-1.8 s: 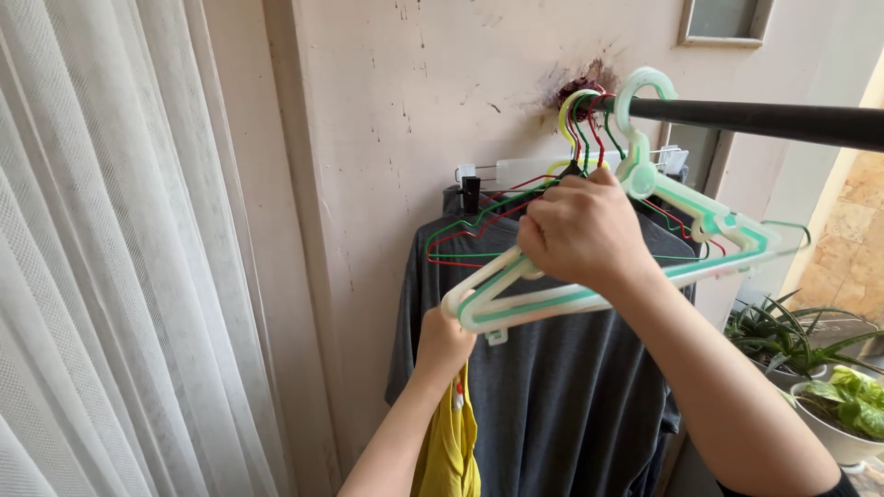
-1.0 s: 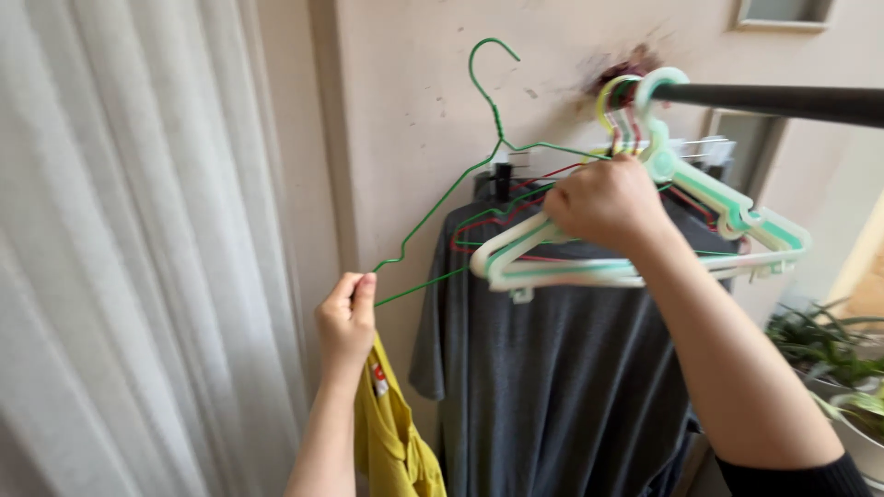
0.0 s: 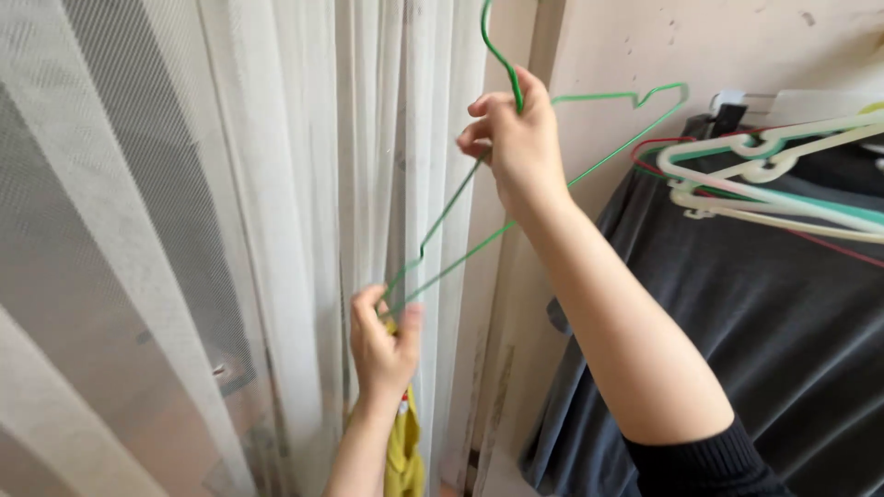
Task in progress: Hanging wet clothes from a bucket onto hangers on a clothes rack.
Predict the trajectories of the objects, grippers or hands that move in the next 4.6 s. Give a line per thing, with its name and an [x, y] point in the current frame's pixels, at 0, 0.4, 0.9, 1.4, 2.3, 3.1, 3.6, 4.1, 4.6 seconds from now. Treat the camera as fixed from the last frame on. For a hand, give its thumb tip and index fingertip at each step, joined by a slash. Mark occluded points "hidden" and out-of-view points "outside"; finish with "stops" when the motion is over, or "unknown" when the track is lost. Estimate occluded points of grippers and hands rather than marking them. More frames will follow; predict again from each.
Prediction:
yellow T-shirt: [403, 449] [428, 475] [426, 407] [429, 403] [459, 422] [446, 445] [454, 440] [458, 446] [459, 450]
green wire hanger: [522, 159] [507, 224] [540, 355] [563, 375] [531, 390] [501, 398] [509, 391] [479, 369] [463, 360]
left hand: [415, 308]/[384, 290] [418, 361]/[439, 347] [410, 305]/[415, 299] [433, 301]/[422, 298] [412, 380]/[434, 351] [486, 384]/[502, 364] [499, 375]/[469, 357] [465, 351]/[440, 351] [451, 348]/[429, 353]
right hand: [489, 99]/[519, 65] [497, 153]/[484, 137] [553, 322]/[544, 331] [588, 354]/[579, 358] [544, 372]/[548, 378] [491, 367]/[483, 371] [501, 400]/[477, 395] [527, 448]/[537, 449] [540, 374]/[535, 366]

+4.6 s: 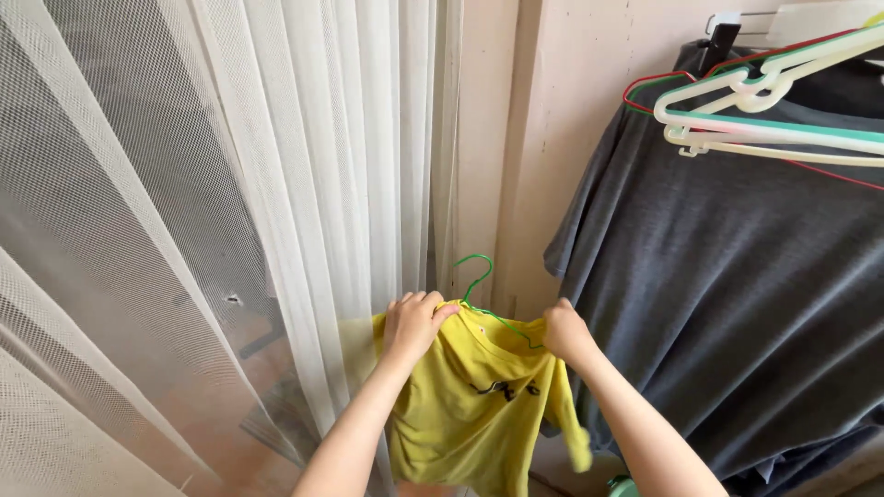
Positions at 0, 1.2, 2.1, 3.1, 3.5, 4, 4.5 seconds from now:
yellow T-shirt: [470, 403] [507, 361] [506, 369] [481, 332] [505, 334] [505, 370] [479, 415]
green wire hanger: [472, 318] [559, 239] [559, 245] [500, 207] [538, 201] [536, 247] [503, 281]
left hand: [458, 307]/[436, 312] [346, 270]/[348, 264] [413, 226]/[405, 230] [435, 212]/[421, 202] [378, 229]/[375, 216] [461, 238]/[453, 238] [513, 292]/[508, 285]
right hand: [552, 329]/[547, 322] [612, 263]/[612, 255] [619, 269]/[614, 256] [573, 226]/[578, 222] [611, 222]/[613, 217] [616, 290]/[610, 291] [489, 344]/[488, 335]

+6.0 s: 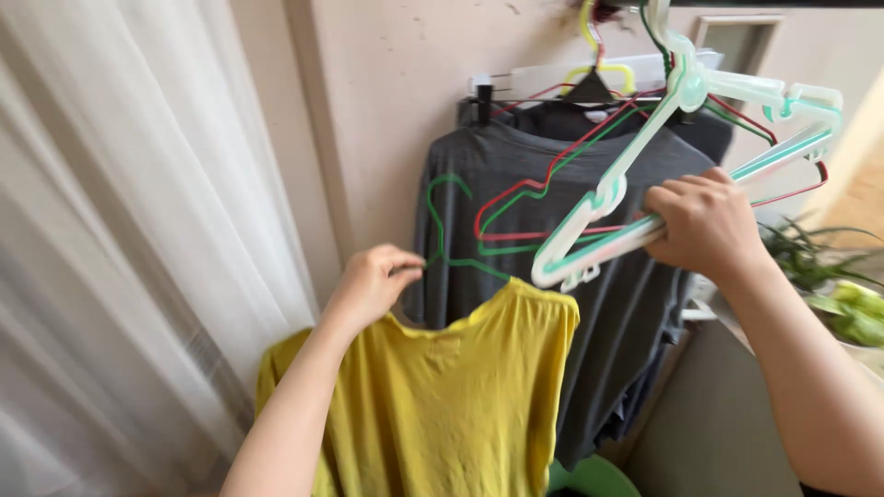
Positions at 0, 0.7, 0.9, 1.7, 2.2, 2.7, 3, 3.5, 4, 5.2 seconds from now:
yellow T-shirt: [435, 407] [539, 264] [554, 273] [535, 284] [438, 341] [377, 378] [392, 364] [457, 285] [583, 270] [550, 272]
green wire hanger: [445, 276] [626, 71] [630, 81] [598, 59] [452, 195] [371, 233] [404, 210] [502, 92] [640, 76] [585, 86]
bunch of plastic and wire hangers: [677, 173] [730, 203] [734, 194] [725, 173] [668, 193] [668, 193] [668, 193] [707, 199] [746, 193] [737, 179]
black clip hanger: [591, 90] [591, 90] [591, 90] [591, 90] [591, 90] [586, 91] [623, 91] [688, 112] [716, 108] [649, 92]
left hand: [417, 273]/[419, 262] [582, 48]/[591, 50] [595, 80]/[585, 74] [543, 56]/[558, 53] [419, 185]/[417, 183] [342, 229]/[344, 231] [374, 204]/[375, 207] [466, 87]/[469, 91] [602, 68]/[617, 65] [478, 248]/[480, 244]
right hand: [656, 223]/[657, 215] [687, 270]/[701, 257] [691, 260]/[715, 250] [681, 261]/[683, 220] [549, 286]/[550, 271] [554, 121]/[553, 92] [584, 125]/[592, 98] [639, 134]/[659, 110] [666, 132]/[686, 102] [632, 174]/[686, 94]

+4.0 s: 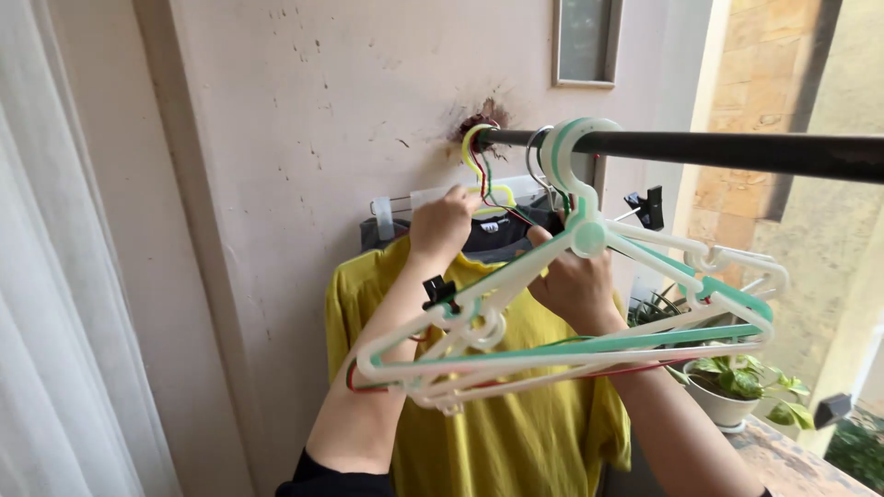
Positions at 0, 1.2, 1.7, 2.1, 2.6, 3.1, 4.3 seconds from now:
yellow T-shirt: [483, 387] [450, 397] stops
green wire hanger: [490, 214] [445, 229] hidden hidden hidden hidden hidden
bunch of plastic and wire hangers: [580, 311] [553, 314] hidden hidden hidden hidden hidden
black clip hanger: [552, 235] [495, 230] hidden hidden hidden hidden hidden
left hand: [466, 204]/[478, 201] [382, 379]/[383, 374] [417, 409]/[420, 403] [486, 462]/[488, 454] outside outside outside
right hand: [524, 254]/[532, 230] [500, 295]/[521, 231] unknown

